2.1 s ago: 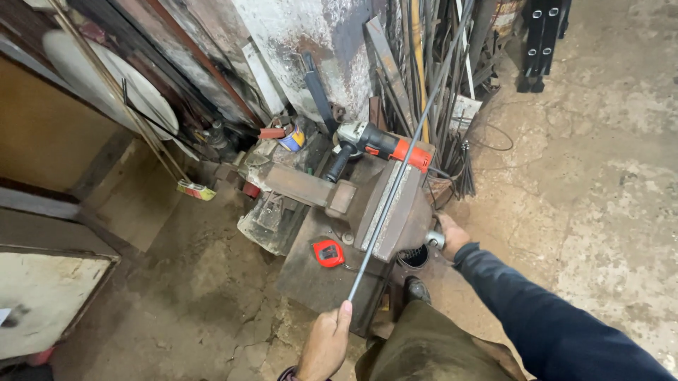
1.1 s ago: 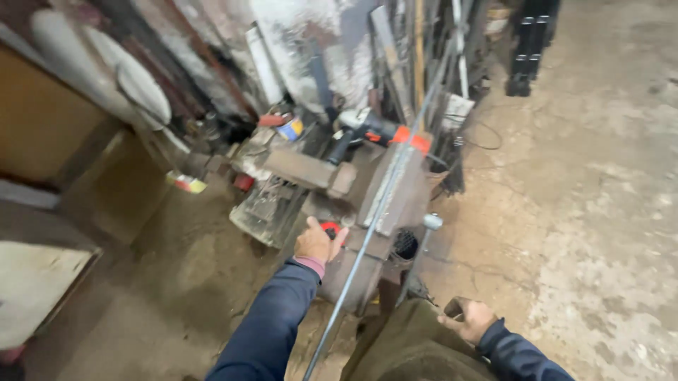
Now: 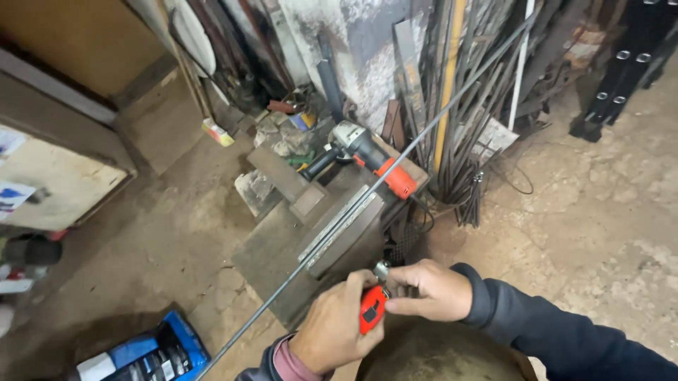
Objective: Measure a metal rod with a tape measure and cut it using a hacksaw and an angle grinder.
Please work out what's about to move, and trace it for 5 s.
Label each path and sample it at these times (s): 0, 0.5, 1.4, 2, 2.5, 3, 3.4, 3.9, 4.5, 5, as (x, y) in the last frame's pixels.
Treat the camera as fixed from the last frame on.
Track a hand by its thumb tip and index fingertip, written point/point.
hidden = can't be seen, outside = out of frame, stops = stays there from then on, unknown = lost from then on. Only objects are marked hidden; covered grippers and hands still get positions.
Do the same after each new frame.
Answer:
red tape measure: (372, 309) (267, 276) (339, 219) (337, 234) (341, 213) (354, 217) (348, 218) (340, 220) (338, 218) (331, 225)
hacksaw with yellow handle: hidden hidden hidden hidden hidden hidden (397, 157) (419, 140) (498, 210) (497, 185)
left hand: (379, 316)/(370, 274) (260, 268)/(273, 274) (349, 224)/(338, 204) (348, 246)/(334, 215) (340, 245)/(326, 212) (362, 228)/(350, 200) (360, 227)/(353, 213) (351, 232)/(343, 215) (346, 228)/(342, 214) (341, 234)/(333, 224)
right hand: (390, 307)/(393, 296) (574, 77)/(562, 84) (538, 22)/(539, 33) outside/(557, 3) (541, 14)/(538, 21) (459, 148)/(462, 145) (395, 166)/(388, 161) (420, 144)/(424, 138) (509, 200)/(494, 211) (527, 183)/(511, 212)

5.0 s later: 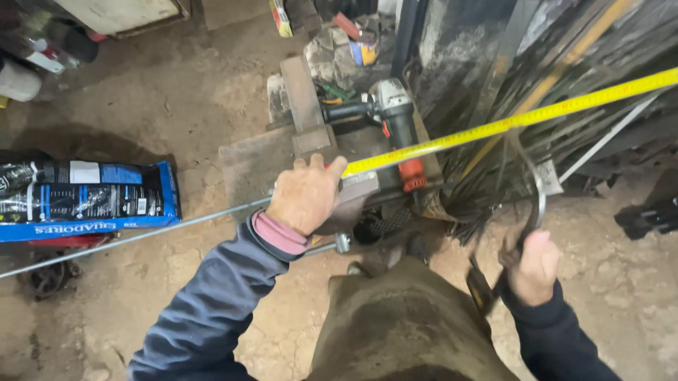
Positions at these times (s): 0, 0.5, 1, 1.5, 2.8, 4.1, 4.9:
red tape measure: (333, 171) (334, 173) (335, 174) (336, 175) (272, 158) (268, 184) (268, 184)
hacksaw with yellow handle: (514, 217) (417, 193) (398, 190) (407, 182) (410, 154) (462, 273) (495, 254)
left hand: (337, 185)/(334, 172) (333, 184)/(334, 176) (335, 186)/(336, 178) (336, 186)/(336, 177) (271, 153)/(260, 137) (468, 315)/(455, 324) (481, 308)/(471, 319)
right hand: (545, 231)/(510, 249) (463, 214)/(435, 228) (450, 217)/(426, 228) (443, 217)/(421, 226) (440, 204)/(420, 219) (426, 117)/(414, 144) (404, 157)/(413, 157)

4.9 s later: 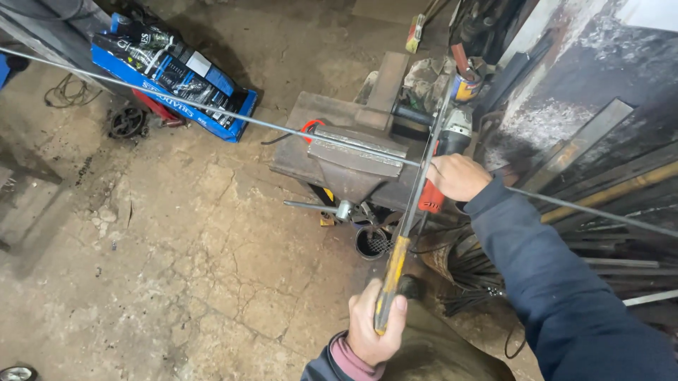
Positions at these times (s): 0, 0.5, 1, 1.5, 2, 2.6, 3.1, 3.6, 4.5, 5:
hacksaw with yellow handle: (417, 196) (417, 174) (510, 231) (497, 217) (472, 169) (477, 129) stops
orange and black angle grinder: (447, 151) (447, 151) (447, 151) (447, 151) (446, 157) (437, 243) (390, 284) (401, 243) (401, 221) (400, 223)
left hand: (402, 298)/(389, 303) (408, 267)/(395, 273) (417, 345)/(408, 312) (410, 285)/(400, 274) (451, 182)/(421, 169) (433, 267)/(418, 238) (390, 310)/(380, 286) (400, 285)/(394, 258) (411, 267)/(398, 247) (404, 276)/(398, 258)
right hand: (426, 166)/(435, 173) (425, 175)/(429, 181) (502, 244)/(492, 264) (475, 231)/(475, 239) (450, 208)/(454, 199) (503, 222)/(494, 227) (370, 288)/(389, 282) (368, 286)/(384, 280) (374, 272)/(392, 263) (373, 272)/(387, 262)

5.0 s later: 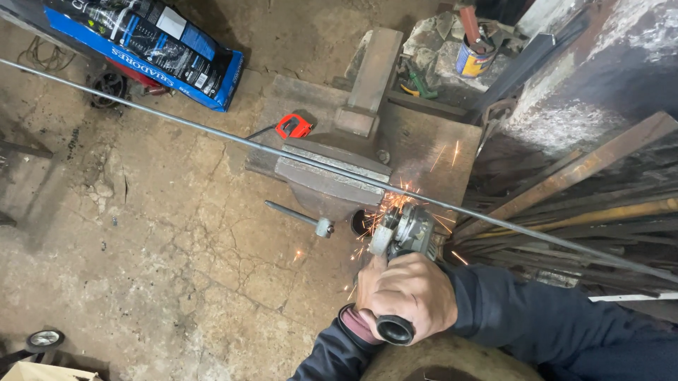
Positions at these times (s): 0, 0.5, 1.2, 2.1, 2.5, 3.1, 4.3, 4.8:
orange and black angle grinder: (400, 252) (400, 248) (400, 245) (401, 244) (399, 244) (401, 242) stops
left hand: (406, 297)/(400, 272) (415, 284)/(390, 261) (426, 273)/(393, 243) (426, 271)/(400, 242) (426, 271)/(405, 246) (428, 267)/(407, 244) stops
right hand: (367, 323)/(383, 312) (424, 311)/(430, 257) (505, 226)/(528, 222) (505, 227)/(530, 222) (504, 227)/(529, 226) (504, 226)/(527, 223) stops

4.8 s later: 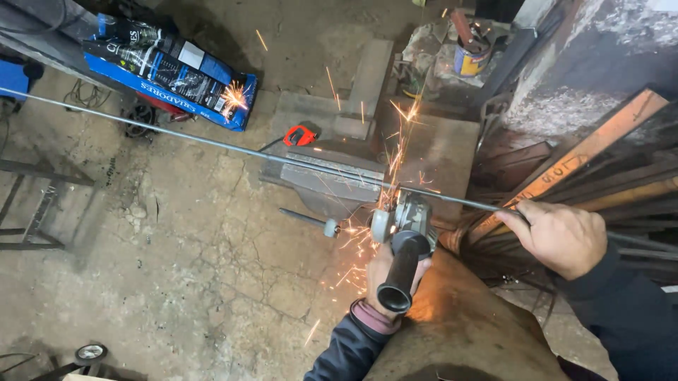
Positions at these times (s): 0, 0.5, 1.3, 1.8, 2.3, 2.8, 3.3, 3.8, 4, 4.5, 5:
orange and black angle grinder: (407, 239) (409, 239) (407, 273) (413, 289) (484, 228) (479, 157) (464, 156) (465, 143) (462, 152) stops
short metal rod piece: hidden hidden (543, 226) (576, 270) outside (594, 380) (516, 311) hidden hidden hidden hidden
left hand: (429, 262)/(406, 241) (430, 261)/(409, 240) (416, 304)/(412, 284) (404, 299)/(415, 278) (500, 246)/(499, 227) (495, 156)/(489, 150) (489, 160)/(464, 136) (491, 151)/(460, 134) (506, 213)/(483, 179) (302, 310)/(294, 279) (244, 252)/(239, 229)
right hand: (499, 214)/(526, 216) (502, 214)/(524, 212) (533, 236)/(554, 226) (578, 284)/(572, 290) outside (580, 368)/(580, 363) (511, 304)/(511, 303) (490, 332)/(500, 327) (493, 367)/(503, 372) (379, 292)/(391, 278) (316, 220)/(322, 198)

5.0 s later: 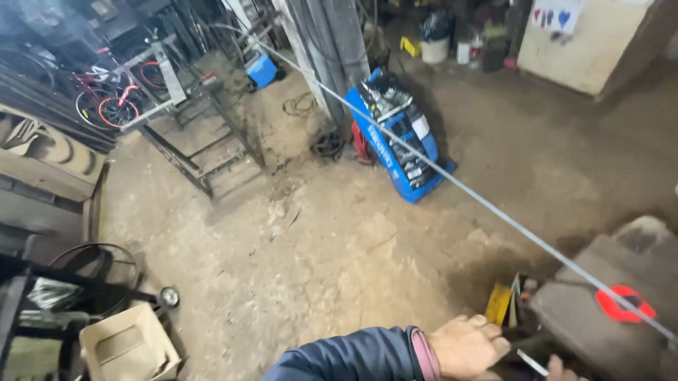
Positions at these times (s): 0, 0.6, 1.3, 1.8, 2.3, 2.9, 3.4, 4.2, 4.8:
long metal rod: (424, 159) (415, 218) (530, 272) (520, 269) (571, 324) (622, 361) (634, 362) (619, 339) (571, 320)
red tape measure: (624, 304) (624, 304) (624, 304) (624, 304) (624, 304) (624, 304) (624, 304) (624, 304) (578, 277)
metal vise handle: (534, 364) outside outside outside outside outside outside outside outside
left hand: outside/(493, 349) (484, 231)/(462, 224) (506, 193)/(486, 194) unknown
right hand: (527, 365)/(544, 344) (485, 332)/(487, 322) (512, 319)/(516, 328) (585, 251)/(545, 243) outside outside outside outside (458, 338)/(464, 356)

